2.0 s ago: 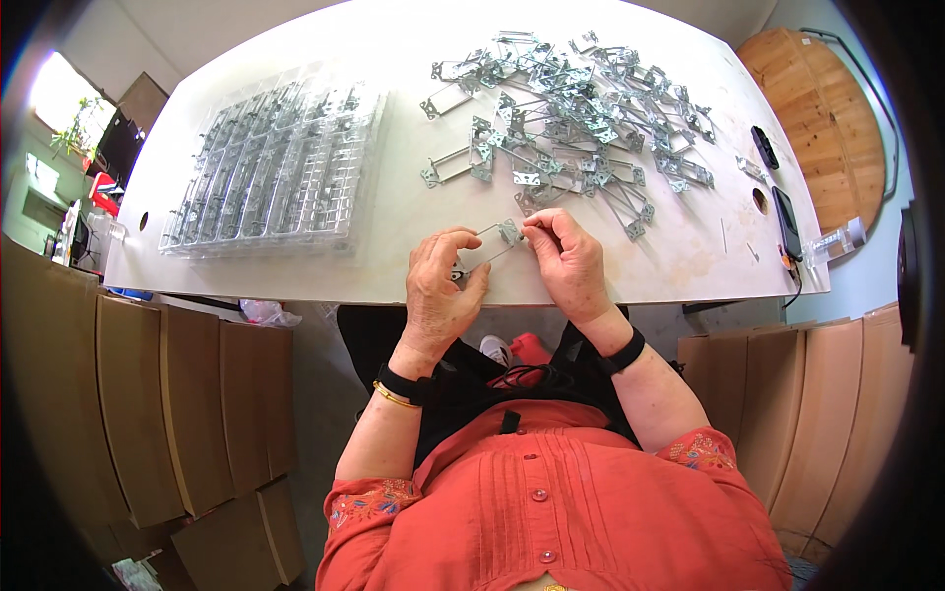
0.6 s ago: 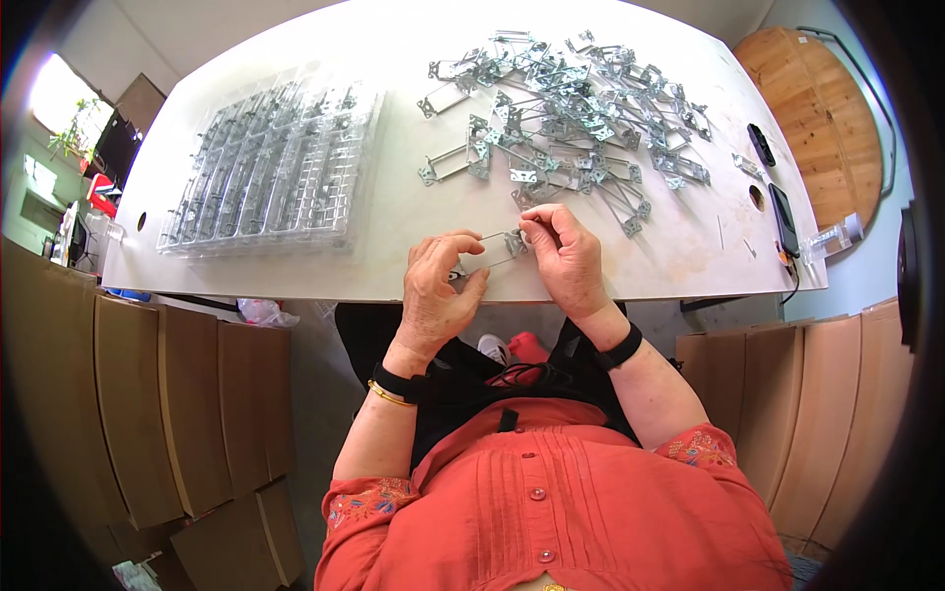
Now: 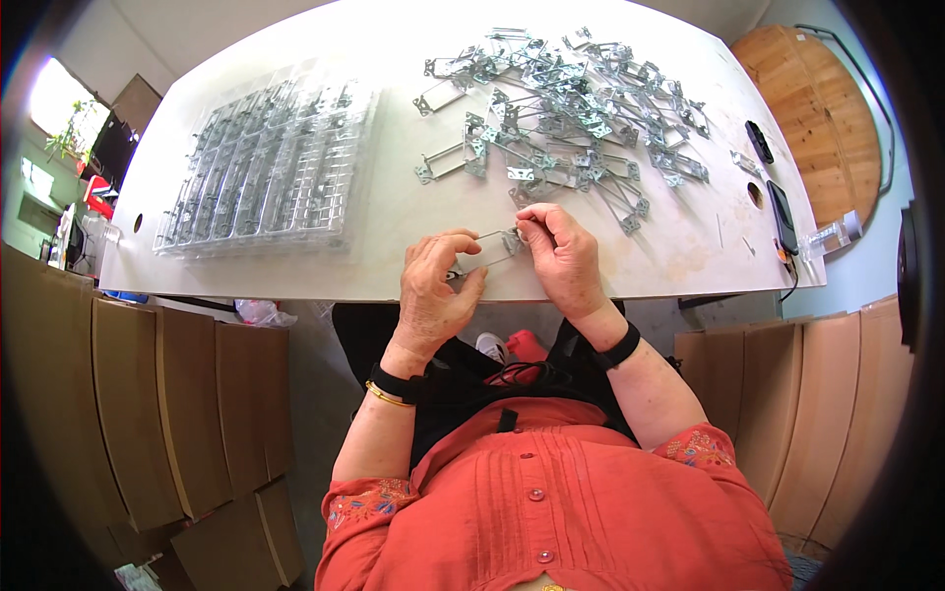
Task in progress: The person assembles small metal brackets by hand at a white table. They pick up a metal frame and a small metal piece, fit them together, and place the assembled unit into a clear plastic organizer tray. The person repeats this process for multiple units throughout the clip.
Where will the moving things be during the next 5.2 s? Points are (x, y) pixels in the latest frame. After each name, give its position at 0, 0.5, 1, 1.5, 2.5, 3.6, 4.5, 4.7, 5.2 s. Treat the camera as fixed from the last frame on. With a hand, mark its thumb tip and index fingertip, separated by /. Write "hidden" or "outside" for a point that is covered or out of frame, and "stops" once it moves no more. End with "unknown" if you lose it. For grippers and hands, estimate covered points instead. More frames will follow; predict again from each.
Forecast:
metal wire-frame hinge bracket: (486, 254) (484, 255) (485, 254) (485, 254) (484, 253) (458, 232) (459, 236) (464, 240) (264, 195)
left hand: (477, 272)/(473, 250) (477, 272)/(472, 250) (477, 272)/(472, 250) (477, 272)/(471, 246) (476, 268)/(468, 242) (456, 243)/(430, 222) (432, 253)/(441, 236) (437, 260)/(447, 252) (256, 192)/(259, 183)
right hand: (523, 223)/(525, 215) (520, 224)/(526, 220) (520, 225)/(524, 218) (520, 223)/(526, 218) (522, 223)/(532, 222) (560, 244)/(566, 241) stops

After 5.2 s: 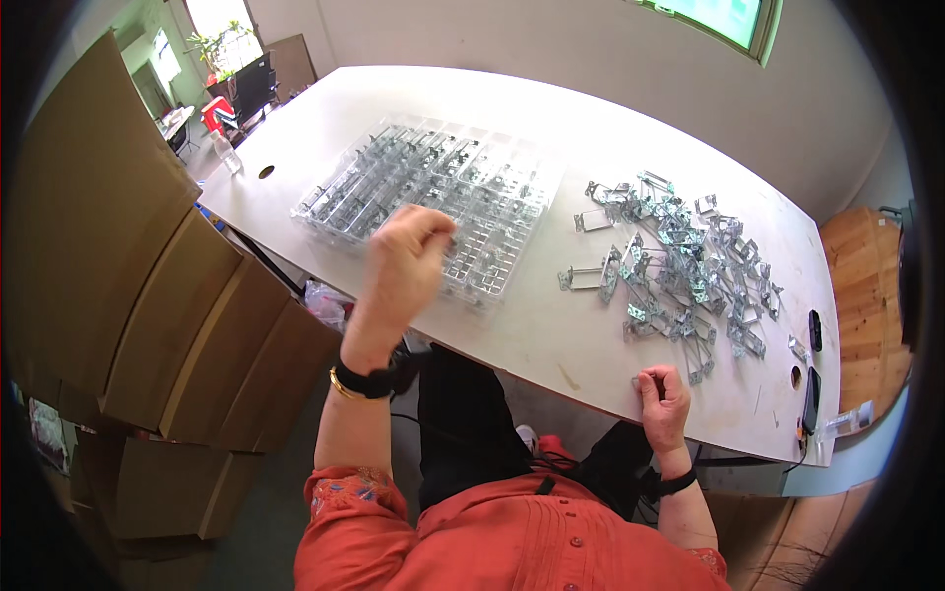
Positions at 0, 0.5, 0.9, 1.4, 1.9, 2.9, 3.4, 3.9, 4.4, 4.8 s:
metal wire-frame hinge bracket: (447, 239) (382, 210) (433, 217) (442, 220) (439, 220) (438, 226) hidden hidden hidden hidden
left hand: (442, 233)/(448, 227) (376, 198)/(381, 194) (426, 207)/(429, 206) (432, 216)/(436, 214) (426, 227)/(434, 223) (425, 232)/(433, 220) (429, 219)/(428, 208) (601, 314)/(595, 300) (597, 285)/(584, 290) (592, 288)/(591, 297)

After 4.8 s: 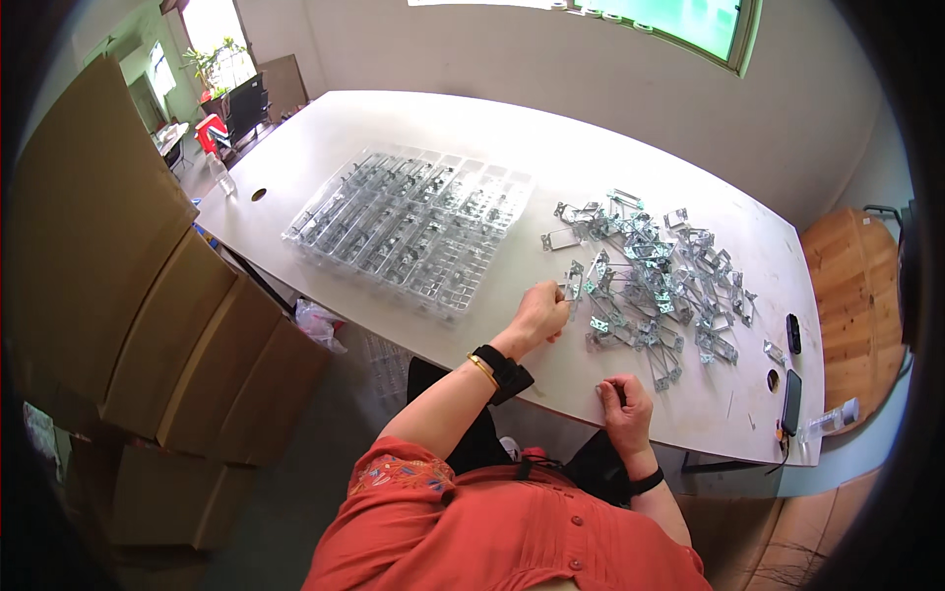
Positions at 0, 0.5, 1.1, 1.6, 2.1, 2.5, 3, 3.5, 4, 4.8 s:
metal wire-frame hinge bracket: (571, 290) (549, 308) (542, 357) (540, 361) (544, 359) (543, 360) (544, 362) (541, 372) (545, 376) (539, 363)
left hand: (561, 303)/(561, 311) (523, 334)/(526, 327) (528, 368)/(528, 346) (525, 377)/(526, 354) (533, 377)/(536, 349) (539, 396)/(535, 354) (534, 397)/(540, 365) (527, 399)/(535, 378) (526, 368)/(528, 361) (523, 347)/(518, 349)
right hand: (603, 385)/(608, 384) (604, 385)/(609, 384) (602, 386)/(608, 384) (601, 385)/(606, 383) (607, 381)/(612, 380) (612, 379)/(614, 373) (611, 377)/(610, 372) (609, 381)/(614, 377) (601, 384)/(605, 370) (583, 366)/(586, 358)

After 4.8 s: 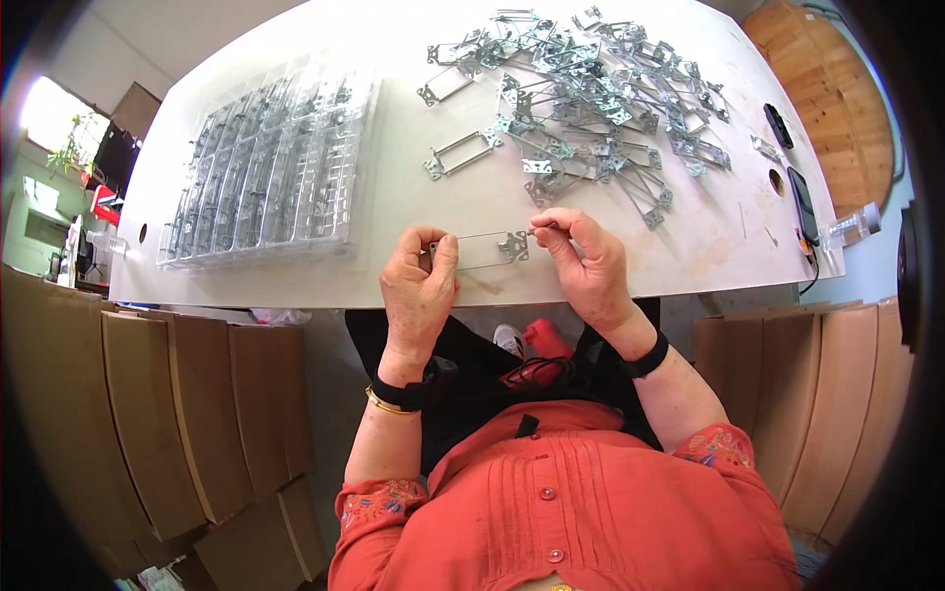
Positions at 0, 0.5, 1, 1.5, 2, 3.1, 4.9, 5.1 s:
right hand: (540, 231)/(539, 218) (537, 234)/(537, 223) (536, 234)/(537, 224) (537, 234)/(538, 224) (537, 233)/(536, 224) (539, 254)/(539, 245) stops

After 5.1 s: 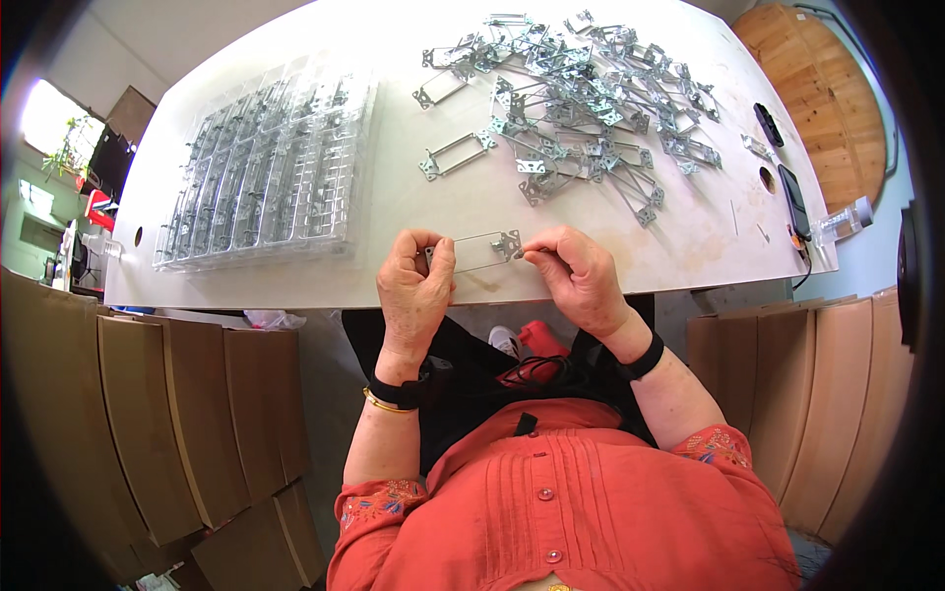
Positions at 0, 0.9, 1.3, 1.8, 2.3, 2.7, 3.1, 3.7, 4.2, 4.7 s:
metal wire-frame hinge bracket: (474, 253) (474, 252) (474, 252) (473, 253) (473, 255) (474, 254) (474, 254) (475, 254) (472, 248) (468, 235)
left hand: (448, 241)/(443, 247) (448, 241)/(444, 247) (448, 241)/(444, 247) (449, 240)/(445, 247) (449, 240)/(445, 247) (449, 241)/(445, 247) (449, 241)/(445, 247) (450, 242)/(445, 247) (449, 226)/(438, 219) (460, 208)/(430, 208)
right hand: (529, 256)/(533, 247) (526, 257)/(532, 250) (524, 258)/(534, 251) (524, 260)/(532, 251) (523, 261)/(533, 253) (522, 266)/(525, 255) (521, 264)/(527, 254) (525, 261)/(534, 254) (522, 263)/(529, 257) (513, 272)/(518, 261)

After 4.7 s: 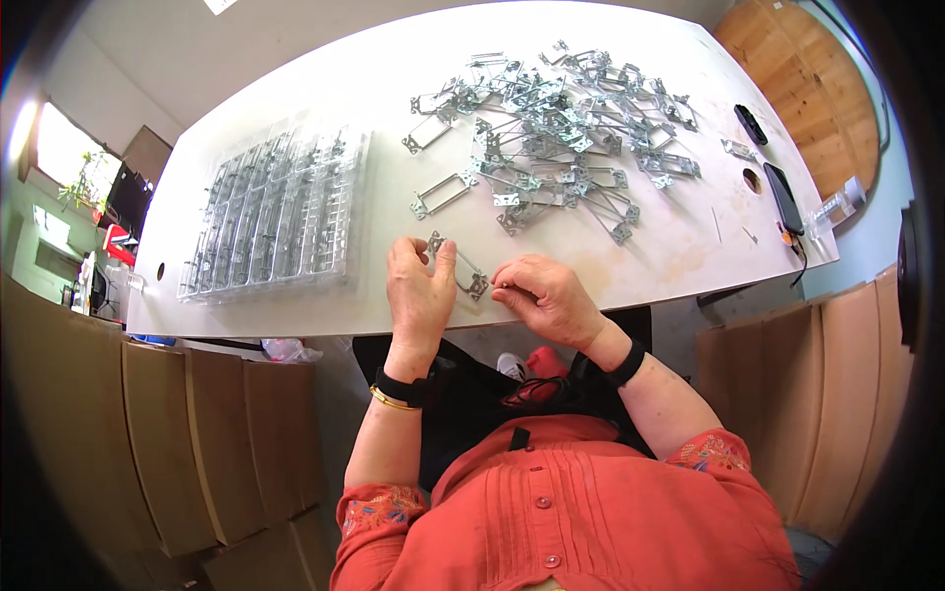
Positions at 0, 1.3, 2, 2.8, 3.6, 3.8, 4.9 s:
metal wire-frame hinge bracket: (458, 266) (451, 265) (467, 272) (487, 279) stops
left hand: (449, 243)/(423, 244) (458, 280)/(443, 249) (476, 286)/(463, 255) (484, 297)/(479, 264) stops
right hand: (497, 297)/(501, 287) (508, 270)/(500, 257) (523, 262)/(520, 254) (526, 256)/(526, 245) (518, 257)/(521, 250) stops

